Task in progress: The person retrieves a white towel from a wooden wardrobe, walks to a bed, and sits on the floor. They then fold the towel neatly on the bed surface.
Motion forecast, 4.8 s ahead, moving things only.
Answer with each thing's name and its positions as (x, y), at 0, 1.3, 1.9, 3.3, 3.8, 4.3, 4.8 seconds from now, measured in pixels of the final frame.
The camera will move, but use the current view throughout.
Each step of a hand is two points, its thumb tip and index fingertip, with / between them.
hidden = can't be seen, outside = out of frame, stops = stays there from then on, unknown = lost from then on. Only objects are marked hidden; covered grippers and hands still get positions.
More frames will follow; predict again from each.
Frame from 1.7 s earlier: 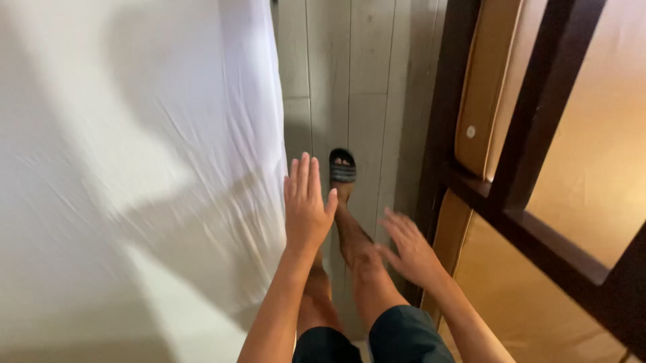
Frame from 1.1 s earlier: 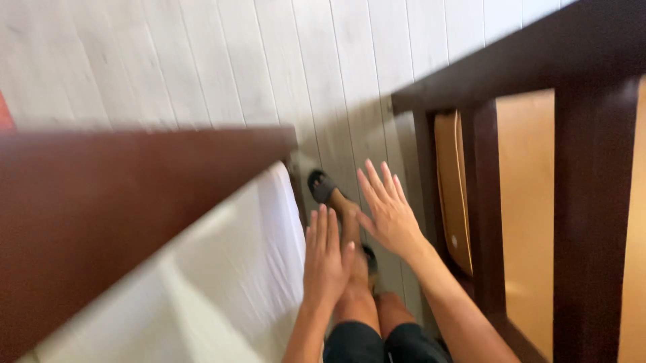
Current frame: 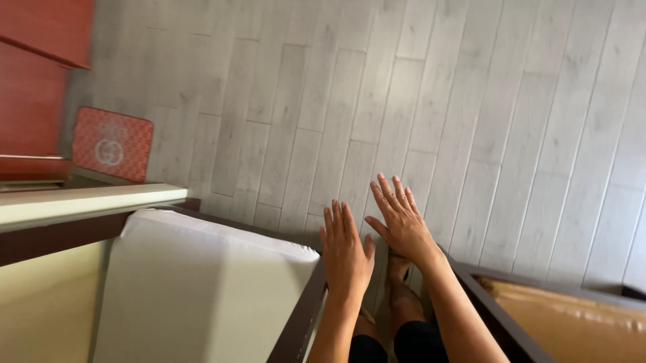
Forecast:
red-brown wooden wardrobe door: (30, 101) (30, 101) (30, 101) (30, 101) outside outside outside
left hand: (367, 240)/(344, 207) (108, 58)/(69, 49) outside outside outside outside outside
right hand: (366, 220)/(375, 184) (93, 28)/outside outside outside outside outside outside

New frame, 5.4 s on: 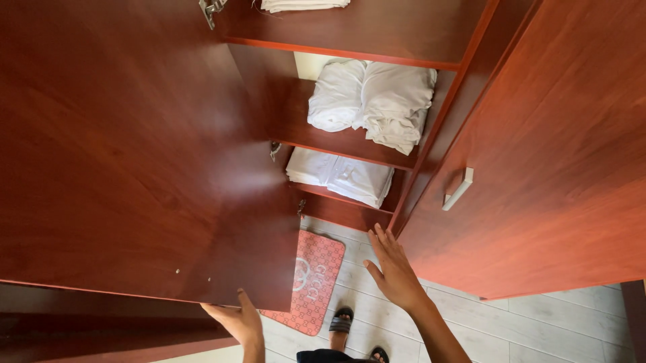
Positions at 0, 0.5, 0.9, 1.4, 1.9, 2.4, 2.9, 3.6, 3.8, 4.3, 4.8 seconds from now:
red-brown wooden wardrobe door: (141, 166) (158, 136) stops
white towel: (311, 166) (311, 166) (311, 166) (311, 166) (311, 166) (311, 166) (311, 166) (301, 169) (299, 168) (318, 205) (309, 223)
left hand: (240, 295)/(206, 289) (324, 287)/(297, 267) (354, 285)/(335, 259) (356, 251)/(341, 225) (329, 182)/(316, 162) (319, 190)/(311, 188) (317, 173)/(311, 181) (316, 163)/(317, 168) (309, 163)/(310, 160) (332, 223)/(327, 219) (340, 259)/(320, 247)
right hand: (367, 263)/(372, 231) (371, 270)/(377, 238) (383, 283)/(390, 251) (372, 254)/(376, 224) (343, 193)/(344, 167) (333, 211)/(335, 193) (333, 201)/(335, 183) (337, 204)/(339, 189) (339, 207)/(340, 193) (353, 190)/(340, 203) (331, 227)/(307, 221)

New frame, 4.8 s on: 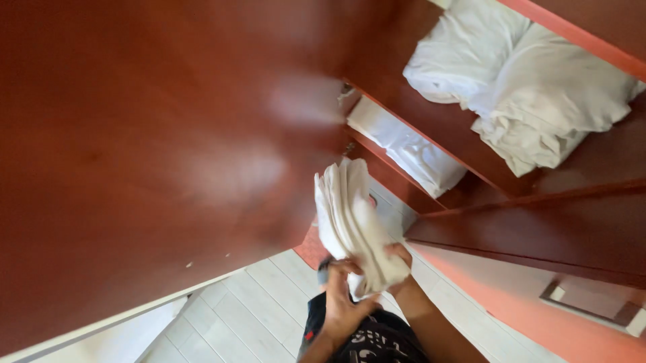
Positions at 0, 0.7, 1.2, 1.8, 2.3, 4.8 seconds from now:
red-brown wooden wardrobe door: (167, 141) (167, 141) (224, 123) (281, 114) (476, 133) (336, 236)
white towel: (355, 230) (292, 316) (231, 355) (223, 351) (276, 318) outside
left hand: (376, 298)/(358, 274) (284, 320)/(310, 309) outside/(249, 349) outside/(232, 345) (270, 358)/(282, 316) outside
right hand: (379, 247)/(353, 220) (278, 332)/(272, 324) (178, 282)/(211, 248) (257, 281)/(270, 253) (436, 289)/(458, 279) (373, 205)/(364, 203)

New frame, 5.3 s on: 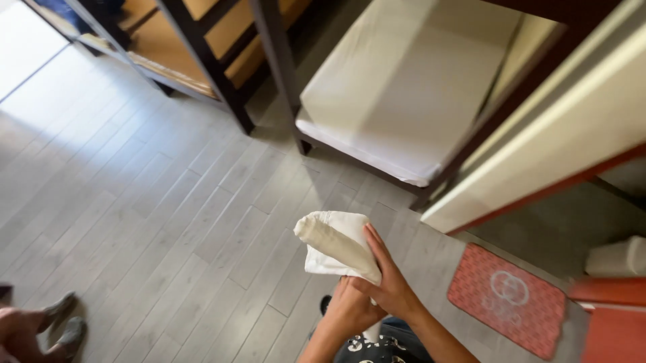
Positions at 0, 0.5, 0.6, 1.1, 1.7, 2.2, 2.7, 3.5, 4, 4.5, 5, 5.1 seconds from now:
white towel: (338, 247) (216, 183) (198, 167) (111, 104) (28, 72) (8, 26) outside outside outside outside outside outside
left hand: (382, 306)/(380, 271) (243, 219)/(231, 203) (222, 193)/(214, 184) (109, 129)/(121, 132) (20, 97)/(38, 99) (21, 51)/(38, 54) (55, 14)/outside outside (35, 3)/outside outside outside outside
right hand: (356, 279)/(365, 231) (265, 210)/(259, 206) (246, 196)/(240, 194) (168, 124)/(173, 129) (94, 74)/(106, 85) (89, 48)/(114, 53) (72, 15)/(75, 26) outside outside (51, 4)/(65, 12) (106, 17)/(115, 18) (126, 12)/(133, 13)

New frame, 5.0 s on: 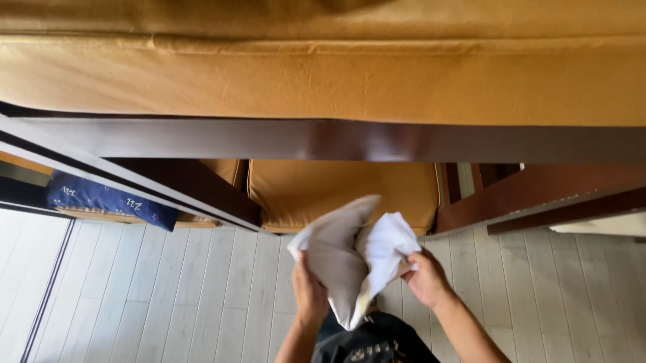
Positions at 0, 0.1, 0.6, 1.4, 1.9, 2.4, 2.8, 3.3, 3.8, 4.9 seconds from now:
white towel: (353, 257) (348, 239) (337, 170) (336, 189) (344, 206) (344, 206) (344, 206) (344, 206) (345, 205) (341, 216)
left hand: (297, 255)/(321, 255) (276, 239)/(296, 237) (258, 176)/(263, 175) (290, 209)/(285, 208) (289, 210)/(283, 204) (313, 179)/(305, 171) (312, 181)/(304, 172) (312, 180)/(303, 169) (308, 175)/(300, 167) (305, 249)/(302, 244)
right hand: (409, 259)/(399, 245) (420, 231)/(410, 221) (417, 173)/(418, 162) (393, 203)/(401, 192) (408, 217)/(410, 208) (407, 253)/(411, 252) (407, 264)/(412, 259) (406, 264)/(410, 261) (403, 263)/(409, 253) (405, 222)/(394, 210)

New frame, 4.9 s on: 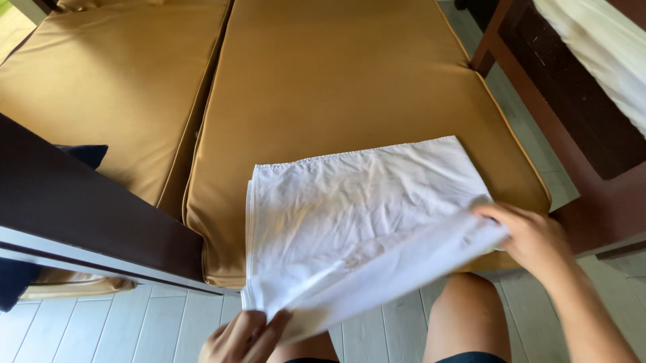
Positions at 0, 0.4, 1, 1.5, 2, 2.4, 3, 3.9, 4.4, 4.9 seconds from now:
white towel: (368, 232) (369, 204) (399, 90) (371, 214) (379, 232) (370, 177) (357, 174) (363, 168) stops
left hand: (289, 326)/(283, 313) (241, 160)/(236, 150) (184, 128)/(197, 106) (256, 330)/(257, 316) (234, 354)/(239, 350) (238, 143)/(234, 145) (251, 161)/(238, 153) (270, 161)/(250, 148) (282, 153)/(259, 140) (335, 165)/(319, 146)
right hand: (508, 236)/(480, 211) (499, 130)/(480, 112) (588, 57)/(564, 22) (522, 289)/(502, 274) (583, 295)/(563, 287) (483, 109)/(482, 119) (449, 130)/(453, 124) (436, 134)/(452, 116) (395, 139)/(400, 123) (422, 161)/(427, 141)

